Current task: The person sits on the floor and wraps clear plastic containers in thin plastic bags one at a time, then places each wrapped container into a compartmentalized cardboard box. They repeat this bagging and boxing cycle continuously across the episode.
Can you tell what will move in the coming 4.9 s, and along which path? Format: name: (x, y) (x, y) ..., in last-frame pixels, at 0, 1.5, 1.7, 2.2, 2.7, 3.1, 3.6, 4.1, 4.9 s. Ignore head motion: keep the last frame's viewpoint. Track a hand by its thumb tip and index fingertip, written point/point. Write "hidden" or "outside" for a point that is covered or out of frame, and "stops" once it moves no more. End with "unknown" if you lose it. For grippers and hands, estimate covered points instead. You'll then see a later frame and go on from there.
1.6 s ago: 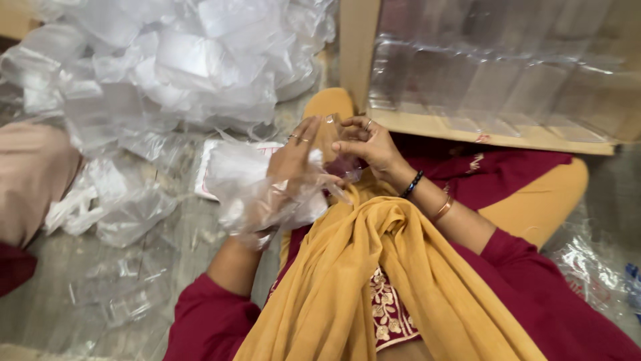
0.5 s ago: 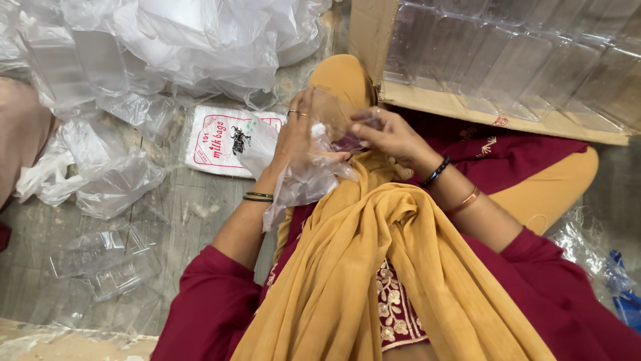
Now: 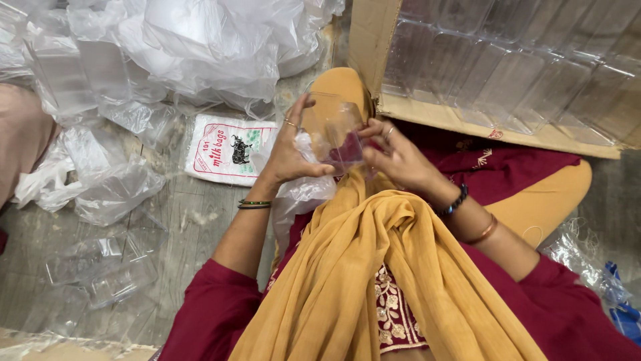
clear plastic container: (333, 133) (345, 135) (325, 116) (349, 111) (342, 135) (346, 137) (341, 143) (337, 136) (341, 141)
clear plastic lid: hidden (393, 161) (417, 133) (378, 119) (358, 135) (351, 137) (346, 138) (343, 133) (349, 136)
bunch of thin white plastic bags: (297, 183) (310, 177) (299, 168) (325, 180) (301, 186) (262, 165) (269, 163) (269, 164) (276, 170)
left hand: (335, 173)/(307, 93) (323, 110)/(338, 97) (281, 101)/(311, 73) (323, 128)/(331, 69) (340, 143)/(319, 104) (357, 178)/(322, 97) (358, 178)/(321, 104) (354, 172)/(316, 100) (361, 174)/(327, 105)
right hand: (360, 159)/(359, 129) (377, 131)/(355, 133) (405, 119)/(406, 89) (364, 140)/(388, 84) (348, 137)/(358, 105) (344, 129)/(350, 108) (339, 132)/(352, 118) (352, 160)/(353, 128) (359, 161)/(359, 140)

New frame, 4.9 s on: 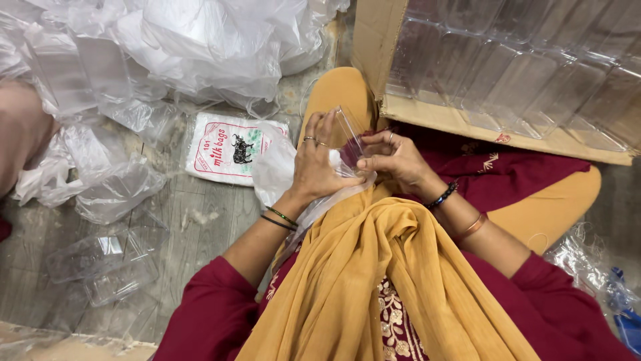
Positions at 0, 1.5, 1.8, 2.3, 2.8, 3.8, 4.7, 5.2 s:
clear plastic container: (344, 143) (343, 166) (342, 165) (344, 161) (350, 160) (346, 163) (336, 151) (315, 141)
clear plastic lid: (353, 138) (357, 161) (355, 162) (356, 156) (356, 155) (349, 156) (341, 147) hidden
bunch of thin white plastic bags: (277, 172) (291, 204) (294, 206) (295, 203) (257, 187) (270, 182) (279, 189) (293, 191)
left hand: (364, 177)/(330, 108) (353, 184)/(351, 136) (349, 183)/(345, 133) (347, 185)/(346, 136) (364, 191)/(326, 129) (370, 192)/(326, 127) (360, 175)/(307, 116) (330, 154)/(282, 111)
right hand: (362, 164)/(363, 142) (370, 190)/(369, 147) (368, 195)/(366, 150) (369, 185)/(364, 144) (359, 146)/(360, 128) (343, 152)/(348, 144) (357, 178)/(354, 147) (328, 178)/(333, 132)

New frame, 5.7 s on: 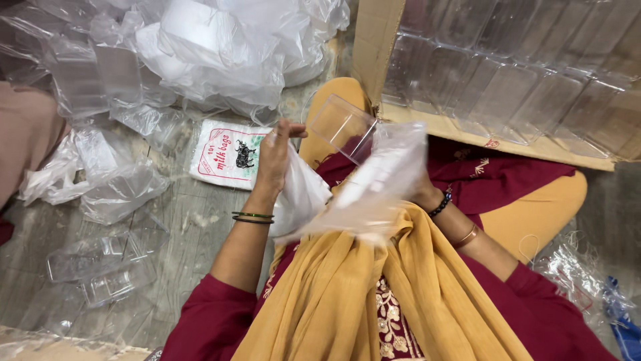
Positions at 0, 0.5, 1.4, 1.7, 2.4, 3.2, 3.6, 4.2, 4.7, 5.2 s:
clear plastic container: (346, 128) (368, 123) (378, 124) (387, 154) (404, 158) hidden hidden (422, 176) hidden hidden
bunch of thin white plastic bags: (298, 196) (315, 176) (324, 172) (291, 145) (311, 125) (362, 136) (342, 146) (375, 160) (381, 169) (378, 175)
thin clear plastic bag: (376, 186) (384, 204) (367, 173) (368, 155) (370, 117) (391, 132) (443, 120) (444, 89) (444, 161) (420, 112)
left hand: (280, 120)/(301, 126) (387, 211)/(384, 205) (377, 144)/(371, 108) (381, 181)/(374, 126) (382, 185)/(407, 156) (370, 87)/(372, 78) (346, 79)/(354, 76) (426, 96)/(428, 90) (415, 92)/(422, 97) (411, 110)/(415, 98)
right hand: (367, 176)/(371, 147) (387, 159)/(398, 123) (405, 164)/(412, 107) (379, 182)/(386, 126) (429, 160)/(410, 141) (434, 117)/(456, 86) (468, 115)/(478, 100) (407, 193)/(412, 179) (434, 136)/(453, 93) (455, 98)/(450, 99)

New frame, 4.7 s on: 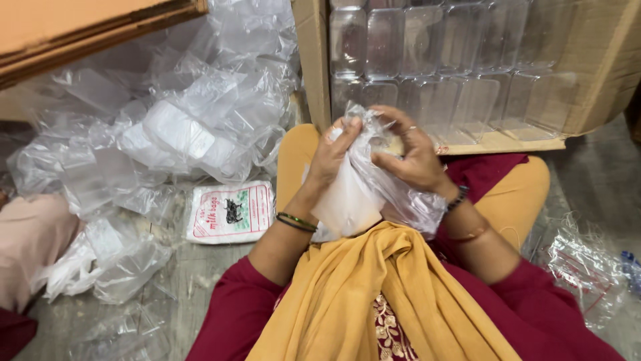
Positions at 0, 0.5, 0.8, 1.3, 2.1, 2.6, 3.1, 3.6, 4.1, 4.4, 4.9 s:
clear plastic container: hidden hidden hidden hidden (307, 189) (295, 180) hidden hidden hidden hidden hidden
bunch of thin white plastic bags: (346, 196) (344, 202) (350, 210) (319, 186) (271, 216) (279, 218) (249, 233) (245, 214) (249, 205) (254, 208) (257, 199)
thin clear plastic bag: (396, 175) (365, 138) (325, 153) (378, 143) (305, 192) (290, 180) hidden hidden hidden hidden hidden
clear container in a thin plastic bag: hidden hidden hidden hidden hidden hidden hidden (279, 147) (270, 127) (270, 130) (271, 115)
left hand: (354, 122)/(364, 125) (355, 139)/(358, 127) (345, 152)/(352, 144) (352, 104)/(354, 93) (286, 191)/(301, 185) (263, 161)/(272, 157) (213, 176)/(238, 187) (212, 160)/(209, 155) (207, 153)/(239, 144) (209, 155)/(237, 146) (231, 139)/(245, 137)
right hand: (377, 156)/(380, 117) (392, 119)/(388, 121) (408, 137)/(400, 144) (409, 99)/(410, 101) (328, 163)/(332, 183) (306, 199)/(283, 153) (197, 64)/(224, 56) (271, 131)/(282, 160) (248, 142)/(298, 127) (261, 158)/(288, 117) (267, 131)/(286, 98)

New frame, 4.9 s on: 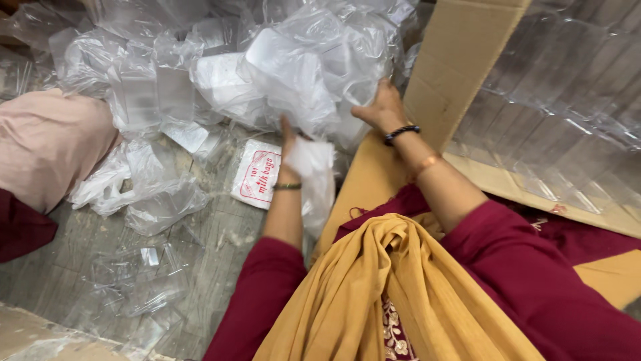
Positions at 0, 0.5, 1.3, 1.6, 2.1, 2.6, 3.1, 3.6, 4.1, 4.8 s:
bunch of thin white plastic bags: (314, 178) (350, 213) (346, 237) (333, 220) (331, 252) (327, 259) (342, 216) (338, 219) (348, 226) (332, 218)
clear container in a thin plastic bag: (359, 90) (372, 153) (389, 207) (381, 196) (378, 219) (383, 214) (380, 163) (377, 173) (384, 171) (380, 165)
left hand: (312, 108)/(318, 103) (344, 179)/(349, 141) (374, 175)/(401, 181) (375, 160)/(401, 170) (364, 198)/(390, 202) (382, 194)/(407, 194) (351, 161)/(368, 127) (350, 153)/(397, 158) (367, 162)/(381, 138) (342, 169)/(346, 131)
right hand: (348, 108)/(381, 75) (392, 169)/(387, 153) (410, 198)/(406, 170) (409, 173)/(404, 165) (411, 204)/(408, 195) (404, 231)/(402, 197) (412, 158)/(410, 165) (394, 171)/(388, 162) (419, 165)/(403, 168) (420, 176)/(429, 161)

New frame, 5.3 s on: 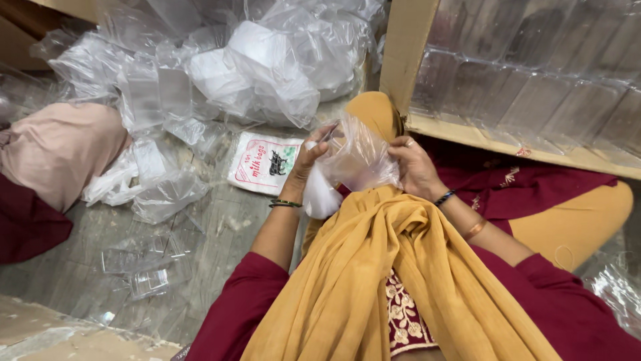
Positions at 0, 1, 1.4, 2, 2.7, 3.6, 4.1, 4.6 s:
bunch of thin white plastic bags: (319, 194) (320, 199) (321, 202) (322, 202) (322, 205) (309, 187) (301, 180) (303, 185)
clear container in a thin plastic bag: (358, 155) (358, 155) (354, 160) (360, 163) (364, 167) (372, 164) (378, 173) (379, 177)
left hand: (327, 144)/(339, 123) (345, 155)/(343, 128) (345, 156)/(346, 129) (353, 163)/(353, 135) (354, 167)/(356, 139) (371, 160)/(354, 135) (393, 203)/(355, 131) (391, 211)/(354, 144)
right hand: (391, 146)/(392, 141) (376, 179)/(380, 147) (375, 184)/(375, 151) (378, 187)/(378, 154) (382, 190)/(381, 160) (381, 161)/(378, 139) (381, 170)/(382, 149) (380, 175)/(380, 155)

